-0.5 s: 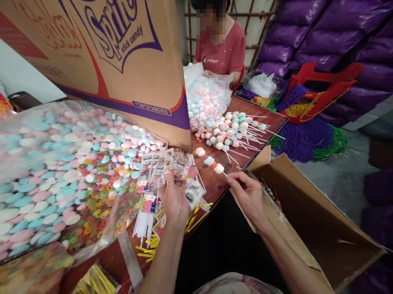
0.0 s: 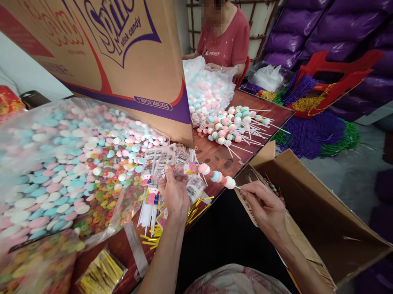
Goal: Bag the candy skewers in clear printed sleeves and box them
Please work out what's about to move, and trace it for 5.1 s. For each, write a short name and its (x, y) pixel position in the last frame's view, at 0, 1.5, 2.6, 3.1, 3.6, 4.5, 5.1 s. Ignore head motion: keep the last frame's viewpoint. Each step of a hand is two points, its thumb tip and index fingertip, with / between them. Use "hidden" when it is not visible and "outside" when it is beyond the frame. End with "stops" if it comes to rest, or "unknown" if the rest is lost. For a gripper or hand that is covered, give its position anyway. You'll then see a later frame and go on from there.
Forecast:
pastel candy skewer on a white stick: (219, 177) (216, 183) (202, 179) (204, 172) (203, 169) (198, 173) (199, 171)
clear printed candy sleeve: (179, 170) (185, 173) (194, 171) (200, 166) (201, 166) (198, 173) (198, 171)
left hand: (169, 163)/(173, 170) (179, 162)/(181, 171) (201, 167)/(205, 171) (217, 174)/(218, 177) (213, 176)/(217, 177) (218, 199)/(211, 213) (213, 182)/(219, 184)
right hand: (244, 191)/(239, 192) (246, 196)/(238, 193) (222, 197)/(212, 192) (215, 193)/(206, 187) (215, 196)/(217, 208) (220, 198)/(222, 209) (212, 200)/(212, 209)

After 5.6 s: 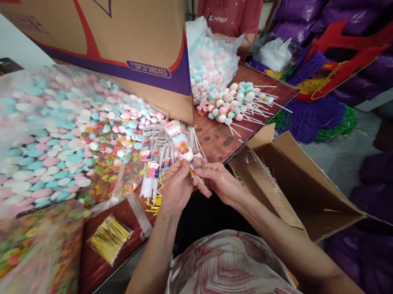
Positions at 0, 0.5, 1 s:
left hand: (194, 159)/(192, 169) (187, 156)/(180, 166) (186, 154)/(183, 161)
right hand: (194, 168)/(197, 183) (208, 172)/(207, 176) (211, 155)/(212, 160)

